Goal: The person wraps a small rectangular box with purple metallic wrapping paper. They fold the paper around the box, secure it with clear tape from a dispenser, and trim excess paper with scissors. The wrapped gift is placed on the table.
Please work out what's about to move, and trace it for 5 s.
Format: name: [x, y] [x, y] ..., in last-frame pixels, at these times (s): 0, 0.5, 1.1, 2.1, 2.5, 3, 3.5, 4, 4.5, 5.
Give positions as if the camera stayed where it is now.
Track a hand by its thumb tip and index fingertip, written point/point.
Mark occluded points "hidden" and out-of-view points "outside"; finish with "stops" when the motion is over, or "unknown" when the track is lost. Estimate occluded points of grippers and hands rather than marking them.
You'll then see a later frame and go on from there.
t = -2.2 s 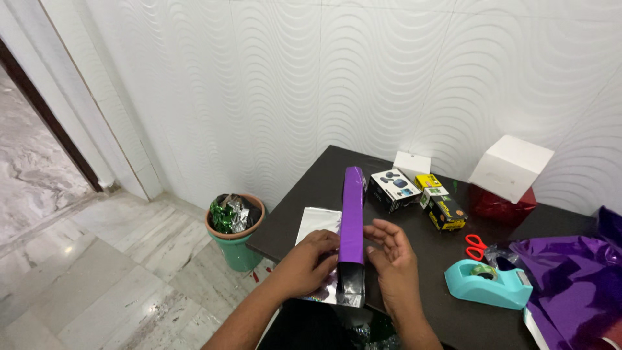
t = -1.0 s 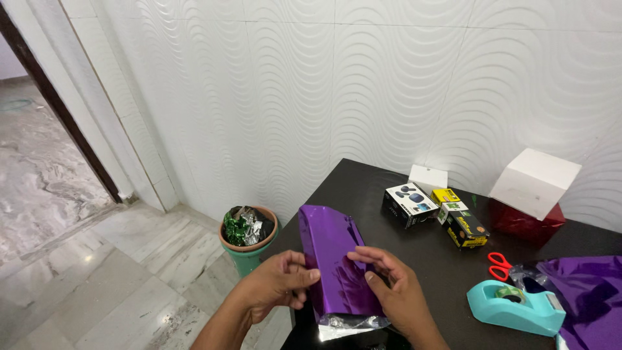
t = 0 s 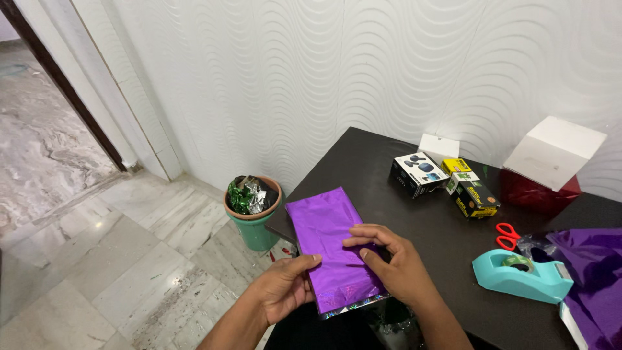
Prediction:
box wrapped in purple metallic paper: [333, 252] [323, 229] [375, 224] [384, 221] [382, 219] [380, 221] [382, 218] [382, 219] [389, 212] [396, 212]
left hand: [319, 256]/[330, 259] [313, 241]/[318, 240] [353, 248]/[362, 215] [373, 252]/[371, 216] [373, 249]/[371, 229] [328, 201]/[309, 189] [335, 213]/[328, 195] [313, 203]/[311, 192] [391, 235]/[384, 204] [393, 237]/[386, 218]
right hand: [361, 255]/[352, 233] [394, 228]/[404, 197] [432, 236]/[479, 221] [402, 245]/[402, 227] [394, 252]/[400, 220] [395, 252]/[398, 222] [394, 251]/[400, 223] [395, 248]/[405, 228] [397, 243]/[409, 225] [402, 243]/[413, 226]

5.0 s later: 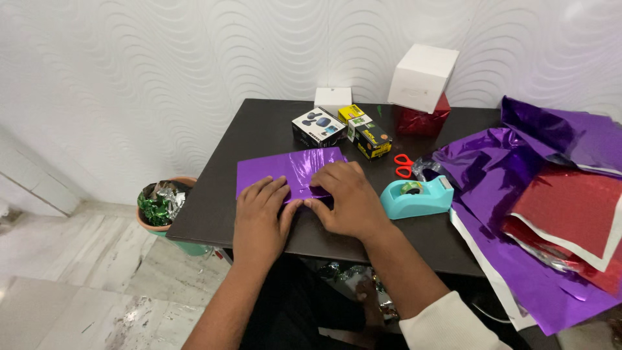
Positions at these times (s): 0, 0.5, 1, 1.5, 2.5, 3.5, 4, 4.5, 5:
left hand: [298, 202]/[286, 187] [292, 204]/[288, 191] [293, 205]/[283, 180] [298, 200]/[287, 175] [312, 201]/[295, 185] [311, 200]/[295, 183] [311, 201]/[293, 184] [312, 199]/[295, 181] [310, 205]/[300, 188]
right hand: [307, 205]/[312, 186] [306, 205]/[316, 191] [437, 167]/[436, 158] [433, 178]/[432, 180] [437, 187]/[445, 187] [447, 169]/[452, 174] [449, 170]/[455, 170] [443, 173]/[440, 172] [445, 178]/[445, 172]

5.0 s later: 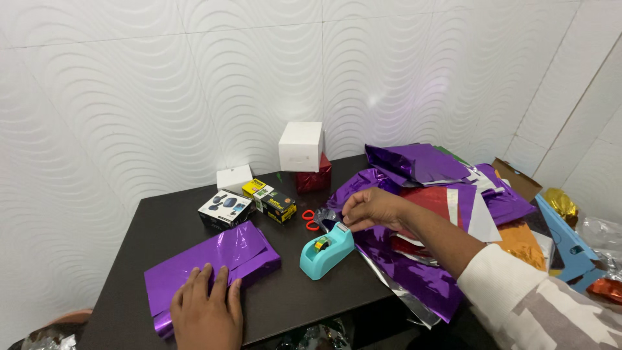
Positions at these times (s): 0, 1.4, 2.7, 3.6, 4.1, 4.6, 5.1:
piece of clear tape: hidden [346, 224] [248, 255] [238, 261] [240, 265] [241, 266] [240, 258]
left hand: [236, 283]/[221, 269] [235, 282]/[223, 268] [230, 269]/[220, 276] [234, 259]/[240, 258] [236, 264]/[236, 268] [235, 264]/[233, 265] [230, 259]/[227, 261]
right hand: [347, 218]/[346, 213] [352, 225]/[349, 218] [264, 257]/[264, 249] [254, 262]/[256, 254] [249, 265]/[254, 260] [247, 268]/[249, 267] [248, 260]/[253, 258]

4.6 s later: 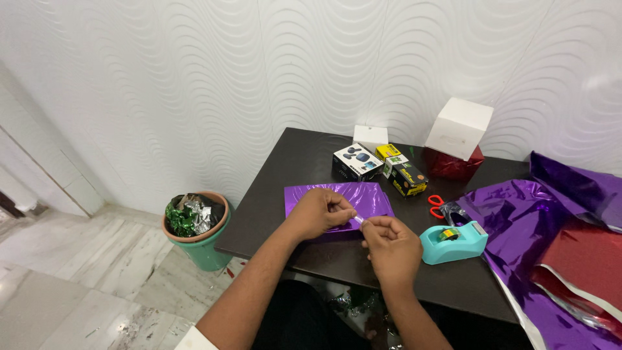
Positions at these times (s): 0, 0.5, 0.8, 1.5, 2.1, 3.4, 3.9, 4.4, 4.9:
box wrapped in purple metallic paper: [338, 207] [338, 207] [338, 207] [338, 207] [338, 207] [352, 209] [370, 214] stops
left hand: [353, 215]/[350, 215] [352, 209]/[347, 209] [351, 210]/[345, 210] [348, 213]/[343, 210] [348, 212]/[342, 207] [348, 230]/[348, 218] [445, 255]/[436, 217] [375, 245]/[364, 208] [372, 251]/[383, 236]
right hand: [365, 223]/[366, 223] [368, 217]/[371, 217] [366, 218]/[370, 218] [363, 220]/[370, 218] [369, 223]/[374, 219] [480, 232]/[491, 208] [478, 223]/[481, 217] [478, 219]/[477, 217] [474, 221]/[473, 222]

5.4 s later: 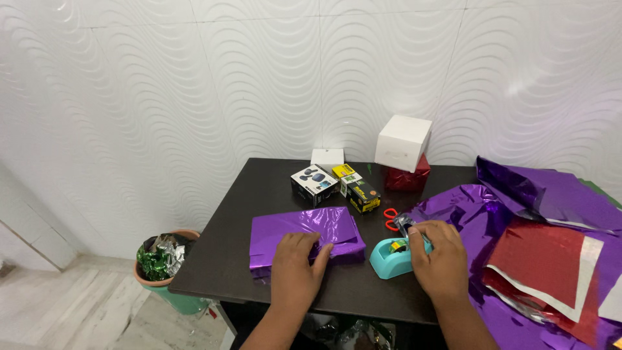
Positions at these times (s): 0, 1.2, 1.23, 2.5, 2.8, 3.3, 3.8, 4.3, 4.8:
turquoise tape dispenser: [398, 258] [399, 259] [399, 260] [395, 249] stops
left hand: [328, 247]/[316, 238] [396, 276]/[384, 234] [395, 276]/[384, 235] [381, 269]/[383, 237] [377, 270]/[386, 236] [375, 269]/[384, 235] [375, 266]/[382, 233] [376, 267]/[383, 233] [379, 269]/[385, 234]
right hand: [413, 231]/[415, 232] [416, 237]/[414, 235] [415, 237]/[414, 235] [412, 250]/[413, 243] [404, 252]/[411, 245] [406, 253]/[413, 250] [406, 247]/[411, 248] [418, 238]/[420, 235] [420, 235]/[423, 237]

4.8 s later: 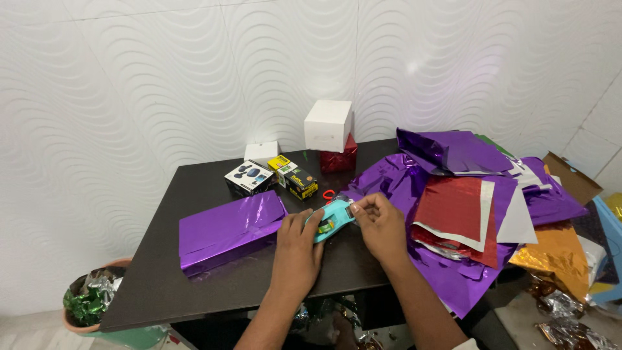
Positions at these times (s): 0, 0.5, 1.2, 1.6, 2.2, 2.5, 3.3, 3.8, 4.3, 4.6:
turquoise tape dispenser: [330, 220] [331, 220] [337, 226] [316, 220] stops
piece of clear tape: [352, 206] [353, 202] [368, 199] [326, 196] [275, 208] [270, 210] [269, 225] [247, 221] [210, 239] [212, 245]
left hand: [321, 244]/[320, 210] [321, 243]/[320, 210] [331, 247]/[322, 210] [280, 218]/[272, 208] [281, 231]/[273, 219] [252, 220]/[247, 208] [234, 221]/[231, 211] [207, 227]/[204, 218] [160, 243]/[164, 240] [160, 243]/[163, 241]
right hand: [354, 205]/[358, 206] [360, 203]/[369, 196] [374, 195]/[383, 190] [332, 194]/[338, 181] [277, 206]/[282, 202] [269, 208]/[274, 203] [267, 223]/[265, 221] [246, 219]/[244, 216] [208, 236]/[202, 224] [209, 241]/[204, 230]

